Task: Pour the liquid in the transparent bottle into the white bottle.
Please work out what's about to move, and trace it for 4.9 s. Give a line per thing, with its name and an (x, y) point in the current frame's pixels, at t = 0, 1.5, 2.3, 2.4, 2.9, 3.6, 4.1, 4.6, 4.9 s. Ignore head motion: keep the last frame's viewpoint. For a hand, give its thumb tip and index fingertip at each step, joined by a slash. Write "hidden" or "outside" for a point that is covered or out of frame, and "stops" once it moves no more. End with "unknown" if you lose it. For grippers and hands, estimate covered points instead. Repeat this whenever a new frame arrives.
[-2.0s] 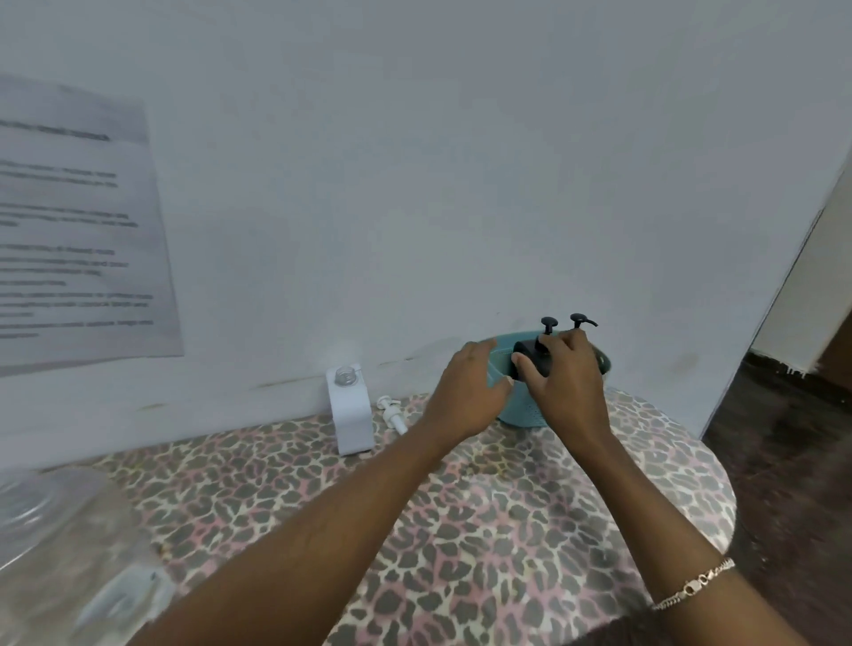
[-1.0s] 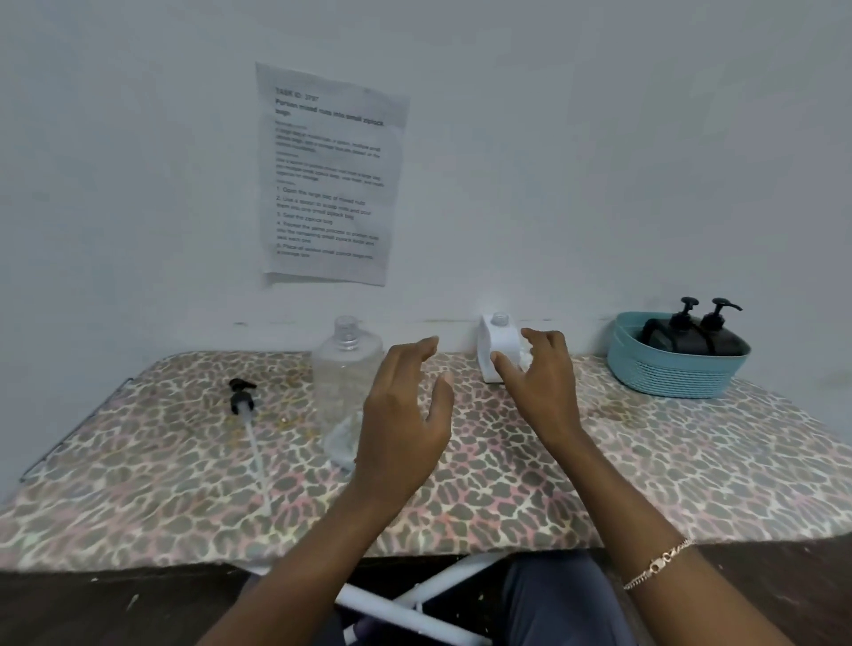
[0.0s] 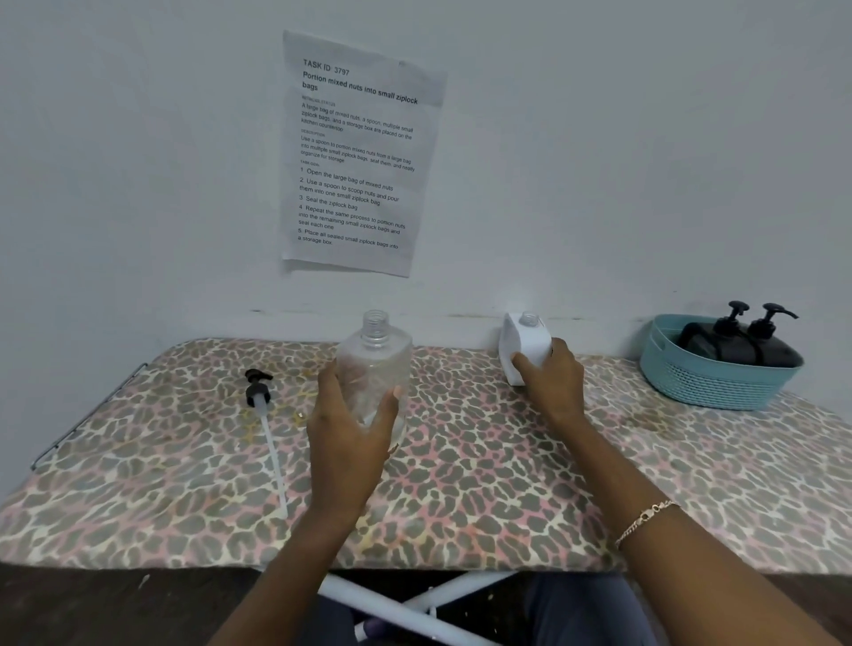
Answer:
white square bottle: (524, 348) (514, 442) (506, 447) stops
transparent plastic bottle: (373, 380) (404, 394) (396, 380) (396, 378) (397, 372) stops
left hand: (397, 389)/(354, 356) (417, 420)/(429, 357) (394, 416)/(437, 356) (391, 416)/(436, 355) (388, 413)/(441, 355) (385, 412)/(440, 355) (387, 415)/(441, 356) stops
right hand: (515, 356)/(539, 348) (509, 469)/(535, 430) (506, 475)/(527, 429) (508, 474)/(530, 430) (511, 473)/(528, 421) stops

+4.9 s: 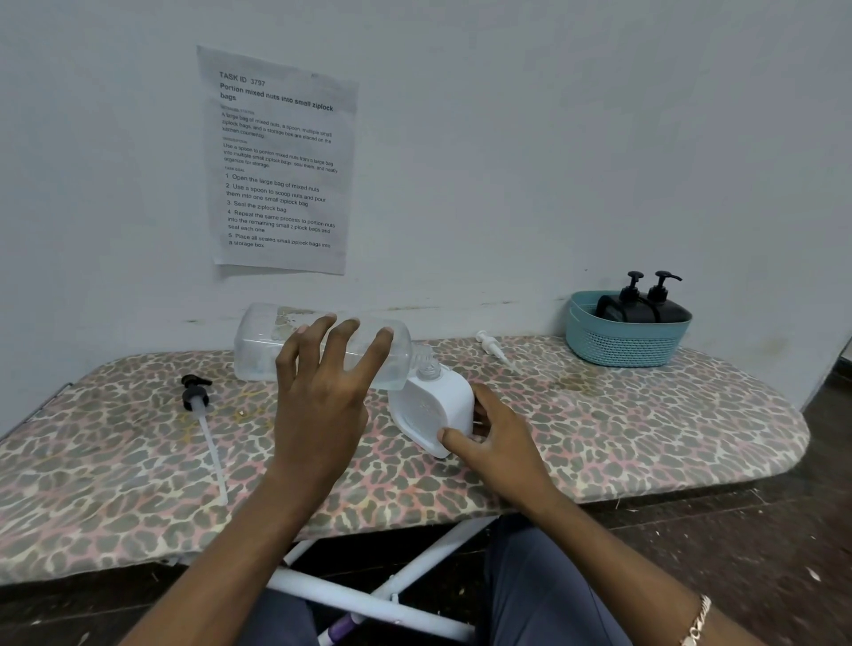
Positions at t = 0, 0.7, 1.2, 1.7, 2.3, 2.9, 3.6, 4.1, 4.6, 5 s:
left hand: (319, 393)/(367, 331) (319, 392)/(368, 331) (320, 390)/(367, 331) (320, 389)/(367, 329) (320, 389)/(368, 330) (321, 388)/(368, 330) (323, 388)/(368, 330) (322, 387)/(369, 329) (323, 387)/(370, 329) (324, 375)/(376, 322)

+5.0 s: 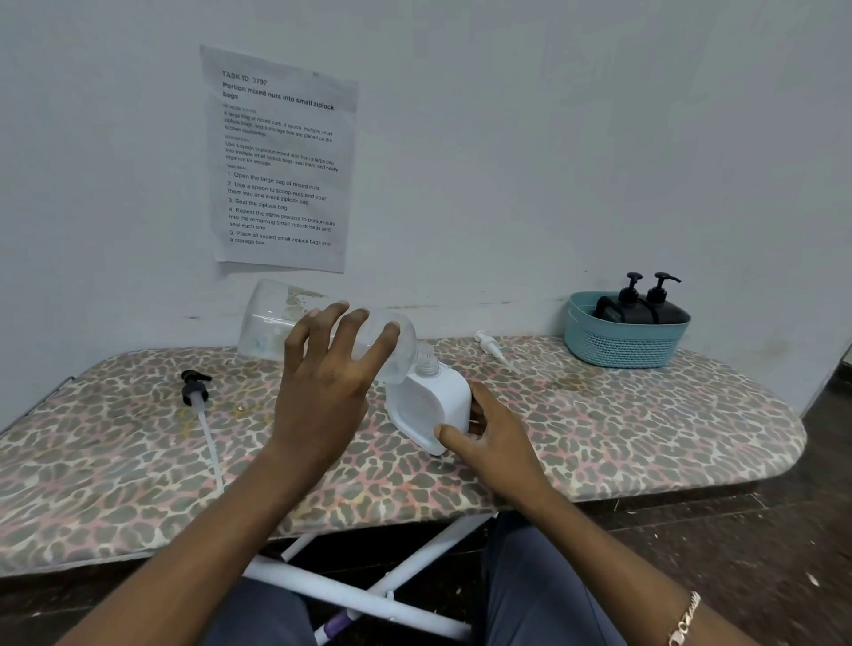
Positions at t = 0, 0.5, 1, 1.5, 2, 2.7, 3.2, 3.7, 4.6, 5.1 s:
transparent plastic bottle: (332, 333) (337, 324) (348, 311) (364, 296) (382, 283) (402, 275) (380, 284) (334, 340) (311, 339) (311, 341)
left hand: (321, 371)/(373, 319) (324, 356)/(377, 316) (332, 336)/(389, 312) (351, 308)/(404, 303) (386, 299)/(419, 305) (401, 295)/(430, 304) (368, 303)/(418, 302) (354, 363)/(361, 309) (343, 343)/(281, 312) (420, 376)/(381, 364)
right hand: (439, 427)/(451, 380) (438, 427)/(448, 379) (438, 427)/(449, 380) (439, 427)/(450, 380) (441, 427)/(451, 380) (438, 426)/(450, 379) (441, 426)/(450, 379) (441, 426)/(451, 381) (439, 427)/(450, 381) (420, 429)/(450, 419)

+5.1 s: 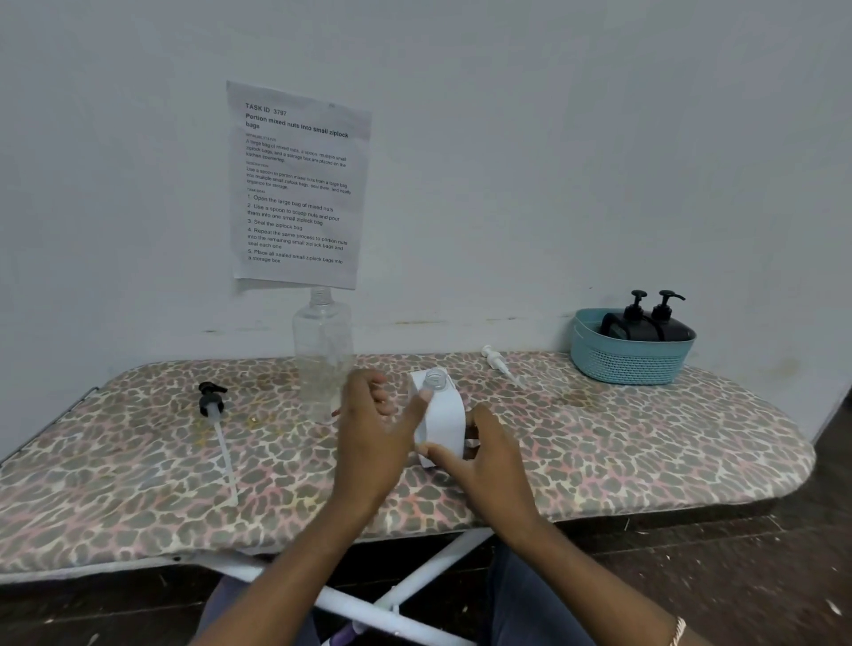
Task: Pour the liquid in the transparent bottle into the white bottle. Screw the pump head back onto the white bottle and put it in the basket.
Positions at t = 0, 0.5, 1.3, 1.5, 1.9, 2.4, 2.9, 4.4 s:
white pump head: (495, 358) (495, 358) (483, 349) (484, 349) (473, 317) (452, 278) (440, 347) (441, 369)
left hand: (427, 390)/(389, 378) (461, 435)/(421, 394) (438, 435)/(417, 391) (438, 435)/(415, 389) (434, 440)/(416, 393) (437, 444)/(420, 395) (437, 443)/(423, 400) (438, 445)/(427, 399)
right hand: (426, 442)/(456, 432) (458, 453)/(453, 445) (477, 357)/(500, 353) (481, 366)/(496, 355) (465, 318)/(475, 328) (454, 283)/(449, 274) (440, 355)/(439, 339) (439, 388)/(437, 374)

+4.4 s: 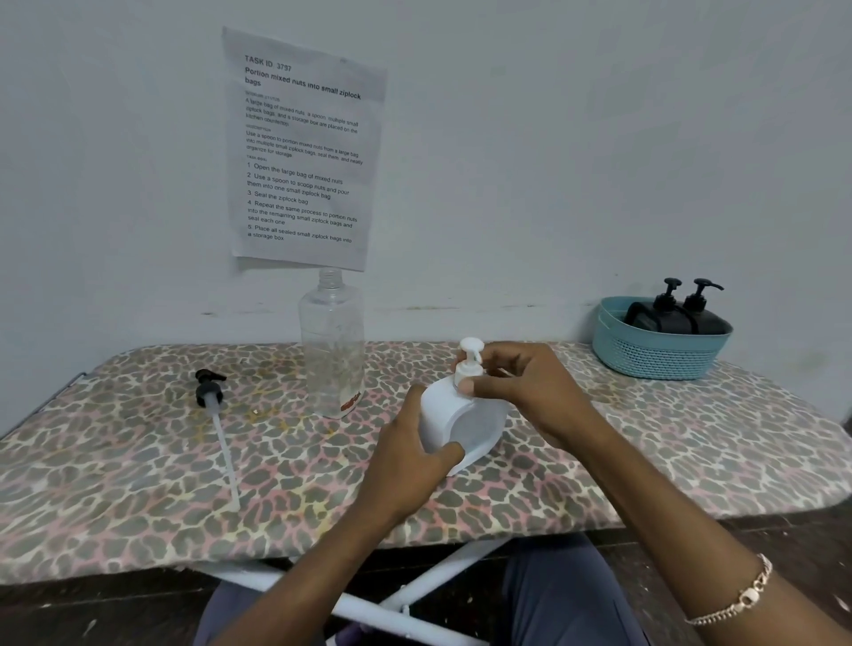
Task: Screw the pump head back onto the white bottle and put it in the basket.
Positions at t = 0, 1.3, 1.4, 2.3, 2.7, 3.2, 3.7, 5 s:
white square bottle: (463, 422) (467, 424) (468, 424) (468, 425) (466, 428) (464, 429) (463, 428) (506, 392)
white pump head: (470, 365) (474, 367) (474, 368) (474, 368) (474, 369) (475, 369) (468, 364) (514, 343)
left hand: (462, 448)/(448, 396) (460, 447)/(446, 397) (460, 447)/(448, 396) (461, 446)/(449, 394) (467, 451)/(452, 399) (470, 451)/(449, 400) (493, 453)/(437, 398) (503, 437)/(473, 375)
right hand: (464, 385)/(461, 369) (472, 389)/(472, 370) (467, 388)/(479, 374) (468, 379)/(459, 363) (465, 383)/(462, 365) (463, 385)/(467, 360) (457, 381)/(462, 357) (482, 385)/(510, 387)

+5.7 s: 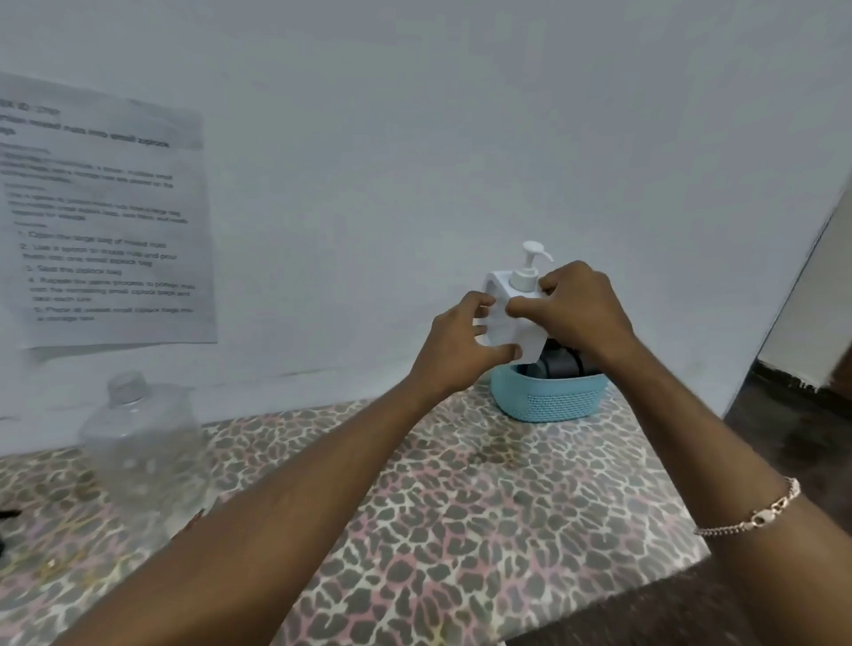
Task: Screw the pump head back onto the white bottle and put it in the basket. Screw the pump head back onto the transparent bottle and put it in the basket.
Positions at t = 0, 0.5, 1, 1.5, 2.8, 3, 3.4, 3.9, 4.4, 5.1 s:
white square bottle: (514, 320) (526, 340) (523, 352) (522, 354) (524, 372) stops
white pump head: (527, 269) (534, 300) (531, 327) (531, 335) (523, 346) stops
black pump head with long tube: (4, 535) (4, 535) (4, 535) (4, 535) (4, 535) (4, 535) (4, 535) outside outside (9, 194)
left hand: (521, 351)/(493, 301) (533, 367)/(510, 322) (538, 370)/(514, 353) (523, 369)/(505, 372) (192, 517)/(185, 485) (73, 565)/(61, 534) outside outside outside outside
right hand: (509, 305)/(543, 318) (527, 332)/(557, 334) (531, 359)/(550, 369) (531, 360)/(540, 376) (260, 501)/(276, 459) (162, 531)/(185, 495) outside outside outside outside

